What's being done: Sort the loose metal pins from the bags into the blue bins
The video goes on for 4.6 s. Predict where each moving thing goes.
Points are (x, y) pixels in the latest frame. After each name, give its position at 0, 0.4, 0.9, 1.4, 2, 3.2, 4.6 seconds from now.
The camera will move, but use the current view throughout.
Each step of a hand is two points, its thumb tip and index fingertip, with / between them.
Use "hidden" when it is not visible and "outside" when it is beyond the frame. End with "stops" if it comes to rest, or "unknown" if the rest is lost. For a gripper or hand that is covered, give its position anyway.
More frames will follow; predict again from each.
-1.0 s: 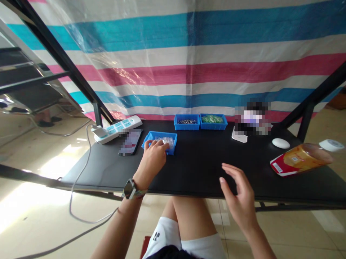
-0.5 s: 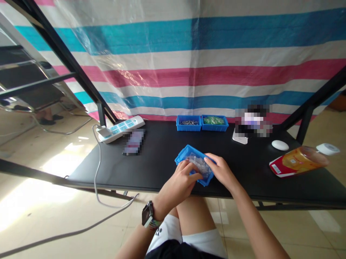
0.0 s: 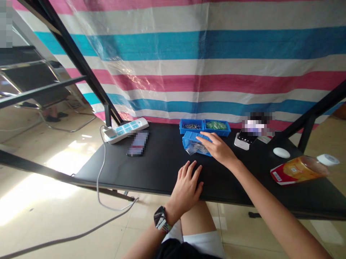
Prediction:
blue plastic bin: (197, 143) (198, 138) (197, 134) (168, 139) (164, 125) stops
blue plastic bin: (192, 126) (192, 126) (192, 126) (192, 126) (192, 126) (208, 145) (211, 146)
pile of loose metal pins: (192, 126) (192, 126) (192, 126) (192, 126) (191, 126) (206, 147) (209, 149)
left hand: (200, 182)/(203, 167) (203, 182)/(202, 165) (190, 166)/(188, 160) (162, 140)/(159, 142) (163, 126)/(156, 127) (197, 138)/(196, 140) (203, 155)/(201, 155)
right hand: (204, 144)/(195, 138) (207, 143)/(196, 140) (208, 131)/(204, 127) (194, 135)/(191, 132) (200, 133)/(197, 128) (233, 148)/(234, 139) (214, 154)/(212, 137)

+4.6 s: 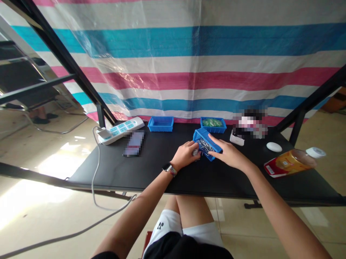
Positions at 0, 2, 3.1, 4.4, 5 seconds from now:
blue plastic bin: (207, 144) hidden (188, 125) stops
left hand: (200, 153)/(198, 153) (203, 155)/(200, 149) (175, 133)/(175, 124) (179, 132)/(180, 126) (177, 136)/(182, 130)

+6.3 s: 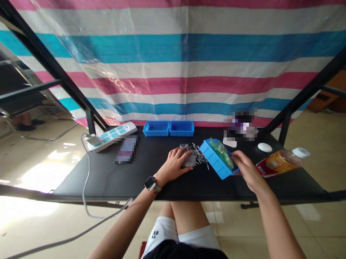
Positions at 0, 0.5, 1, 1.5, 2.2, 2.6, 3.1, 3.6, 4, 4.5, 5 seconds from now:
blue plastic bin: (219, 158) (242, 168) (240, 168) (239, 166) (233, 158) (221, 151) (221, 144) (226, 141) (231, 141) (228, 131) (209, 126)
bunch of small clear bags: (188, 157) (186, 156) (191, 151) (182, 156) (176, 156) (169, 155) stops
pile of loose metal pins: (200, 155) (200, 155) (200, 155) (188, 151) (181, 152) (169, 158) stops
bunch of small green bags: (222, 153) (243, 167) (240, 167) (240, 165) (233, 157) (216, 150) (212, 152) (212, 155) (215, 157) (220, 159) (218, 158)
left hand: (192, 168)/(193, 152) (188, 160)/(187, 153) (194, 149)/(192, 145) (219, 168)/(215, 152) (210, 164)/(214, 159) (197, 162)/(201, 157) (214, 173)/(218, 156) (219, 180)/(222, 162) (220, 183)/(223, 167) (230, 182)/(232, 163) (234, 180)/(233, 164)
right hand: (229, 155)/(229, 158) (254, 171)/(255, 172) (252, 171)/(254, 172) (251, 169)/(253, 170) (245, 162)/(245, 161) (231, 154)/(230, 143) (228, 154)/(226, 140) (230, 157)/(227, 140) (235, 157)/(230, 139) (236, 135)/(233, 125) (211, 118)/(209, 118)

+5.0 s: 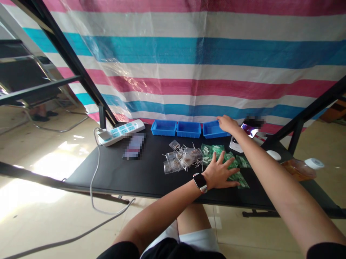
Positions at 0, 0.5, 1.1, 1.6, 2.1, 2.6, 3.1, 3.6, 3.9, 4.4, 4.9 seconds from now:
bunch of small clear bags: (180, 158) (180, 158) (180, 158) (180, 158) (180, 158) (187, 153) (183, 145) (185, 156) (187, 152) (188, 147) (189, 137)
pile of loose metal pins: (185, 159) (185, 159) (185, 159) (185, 159) (185, 159) (192, 166) (192, 163) (191, 159) stops
bunch of small green bags: (224, 162) (223, 161) (216, 163) (212, 162) (206, 159) (206, 157) (197, 151) (199, 156) (197, 152) (197, 148) (199, 143)
left hand: (240, 185)/(240, 169) (228, 181)/(231, 166) (213, 143)/(215, 135) (209, 143)/(211, 135) (208, 143)/(210, 134) (187, 169)/(187, 150) (194, 161)/(188, 148) (184, 174)/(187, 146) (191, 164)/(191, 146) (191, 150)/(189, 143) (188, 140)/(187, 137)
right hand: (219, 121)/(217, 121) (233, 142)/(229, 137) (220, 163)/(231, 150) (210, 160)/(215, 149) (206, 156)/(208, 149) (209, 161)/(213, 145) (191, 170)/(191, 149) (205, 181)/(196, 150) (193, 172)/(190, 146) (195, 152)/(191, 145) (191, 139)/(194, 138)

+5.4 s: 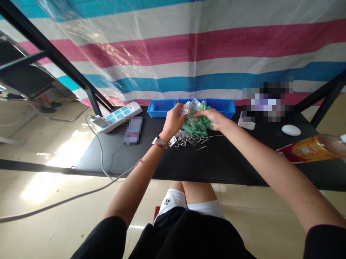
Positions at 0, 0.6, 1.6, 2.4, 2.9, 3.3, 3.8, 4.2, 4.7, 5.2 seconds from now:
bunch of small clear bags: (189, 110) (184, 123) (182, 128) (182, 135) (180, 140) (185, 132) (186, 137) (184, 144) (183, 148) (182, 152)
bunch of small green bags: (198, 123) (199, 128) (200, 128) (194, 126) (196, 138) (195, 138) (194, 139) (195, 140) stops
left hand: (186, 113)/(187, 110) (189, 121)/(183, 119) (192, 145)/(192, 125) (193, 129)/(197, 123) (196, 133)/(198, 127) (181, 144)/(179, 125) (190, 153)/(186, 131) (190, 148)/(188, 128) (189, 144)/(185, 128) (170, 122)/(170, 111)
right hand: (192, 115)/(194, 114) (190, 122)/(196, 119) (204, 143)/(205, 123) (186, 143)/(187, 127) (200, 142)/(198, 140) (211, 146)/(215, 127) (199, 132)/(197, 121) (193, 136)/(190, 124) (197, 133)/(195, 119) (209, 114)/(207, 106)

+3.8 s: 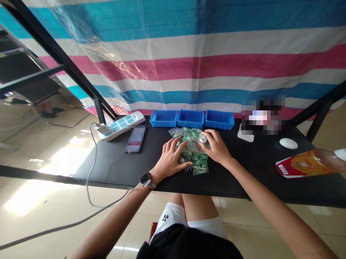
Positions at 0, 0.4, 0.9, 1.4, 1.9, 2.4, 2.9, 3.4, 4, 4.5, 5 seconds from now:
bunch of small clear bags: (188, 147) (185, 154) (185, 158) (183, 162) stops
single small clear bag: hidden hidden hidden hidden hidden hidden hidden hidden (204, 128) (192, 133) (193, 133)
left hand: (192, 163)/(188, 141) (192, 159)/(190, 138) (191, 155)/(188, 138) (173, 132)/(173, 122) (172, 126)/(175, 122) (172, 124)/(176, 122) (173, 123)/(176, 120) (173, 123)/(176, 120) (180, 128)/(181, 120) (190, 134)/(190, 134) (187, 134)/(192, 132)
right hand: (201, 143)/(199, 132) (195, 146)/(192, 134) (199, 144)/(197, 130) (210, 126)/(208, 118) (210, 125)/(206, 123) (211, 125)/(206, 123) (210, 124)/(206, 122) (210, 123)/(207, 122) (202, 131)/(205, 132) (193, 135)/(191, 129) (195, 131)/(195, 134)

